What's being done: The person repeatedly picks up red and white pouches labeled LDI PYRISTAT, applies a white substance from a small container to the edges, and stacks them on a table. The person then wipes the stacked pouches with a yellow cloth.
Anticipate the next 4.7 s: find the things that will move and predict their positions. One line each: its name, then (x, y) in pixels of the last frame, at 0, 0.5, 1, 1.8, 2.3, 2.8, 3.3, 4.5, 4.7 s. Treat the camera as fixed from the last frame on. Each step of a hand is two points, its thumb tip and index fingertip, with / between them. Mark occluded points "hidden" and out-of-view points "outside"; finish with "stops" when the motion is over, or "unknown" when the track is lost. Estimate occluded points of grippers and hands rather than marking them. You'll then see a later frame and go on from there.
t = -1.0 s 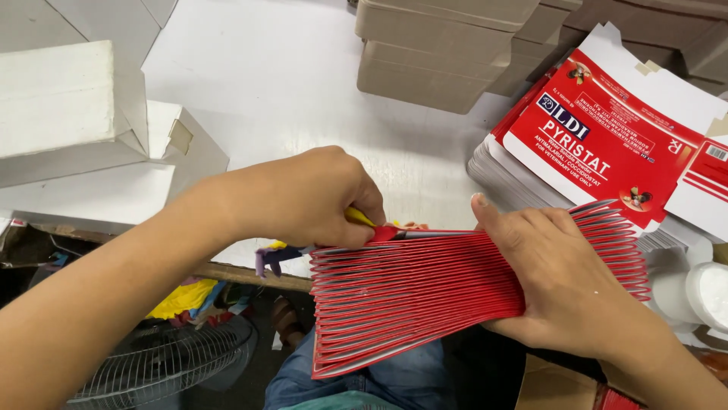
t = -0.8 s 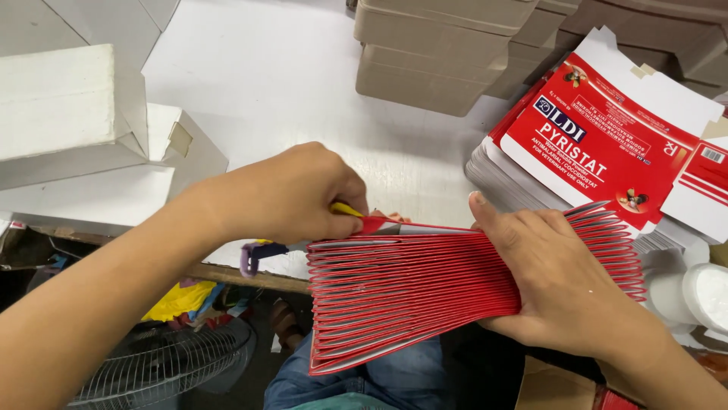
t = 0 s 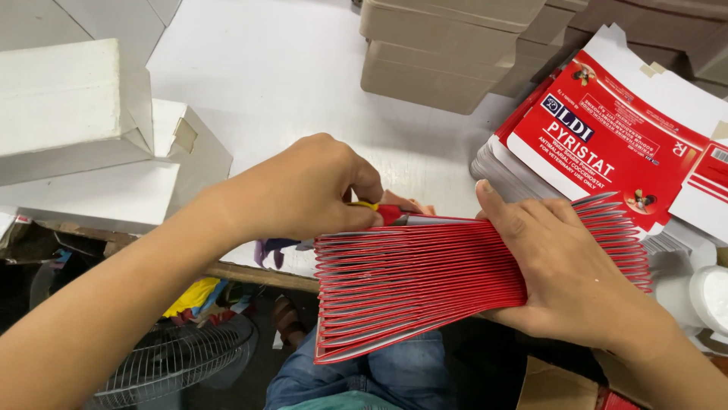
stack of folded red cartons: (469, 271) (475, 261) (474, 254) (474, 248) (475, 248) (478, 241) (478, 239) (486, 362) (492, 367)
yellow and grey multicolored cloth: (364, 208) (391, 194) (381, 215) (365, 207) (367, 212) (369, 209) (386, 211) (365, 311) (363, 313)
left hand: (369, 216)/(370, 202) (354, 242)/(354, 232) (347, 253)/(367, 190) (339, 235)/(361, 177) (369, 253)/(367, 174) (365, 246)/(372, 170) (384, 233)/(375, 183) (351, 300)/(386, 290) (350, 299)/(381, 293)
right hand: (483, 315)/(486, 184) (490, 301)/(490, 169) (484, 293)/(490, 157) (480, 287)/(502, 152) (482, 284)/(503, 150) (488, 277)/(508, 141) (480, 277)/(506, 141) (483, 409)/(523, 331) (497, 387)/(521, 341)

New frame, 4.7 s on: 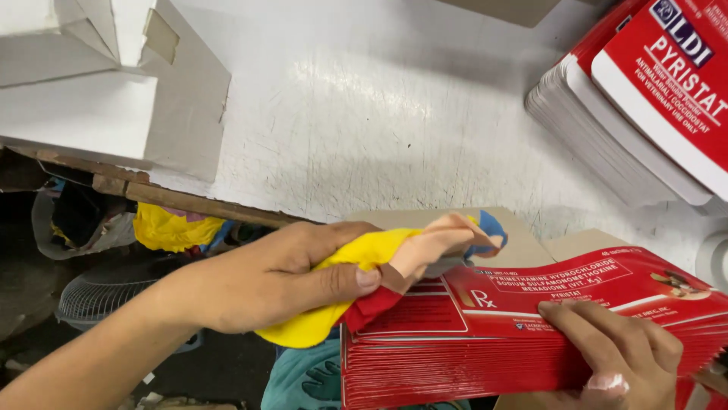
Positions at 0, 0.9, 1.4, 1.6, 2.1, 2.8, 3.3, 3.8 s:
stack of folded red cartons: (518, 339) (481, 304) (466, 286) (469, 281) (482, 265) (536, 218) (522, 169) (520, 146)
yellow and grey multicolored cloth: (375, 269) (282, 123) stops
left hand: (370, 270)/(404, 259) (351, 302)/(387, 240) (346, 287)/(377, 224) (349, 284)/(379, 219) (369, 277)/(397, 207) (387, 236)/(424, 170) (366, 194)/(396, 127) (360, 196)/(311, 45)
right hand: (521, 360)/(557, 316) outside outside (568, 406)/outside (592, 345)/(712, 397) (603, 282)/(725, 142) (604, 240)/(680, 68) (627, 252)/outside

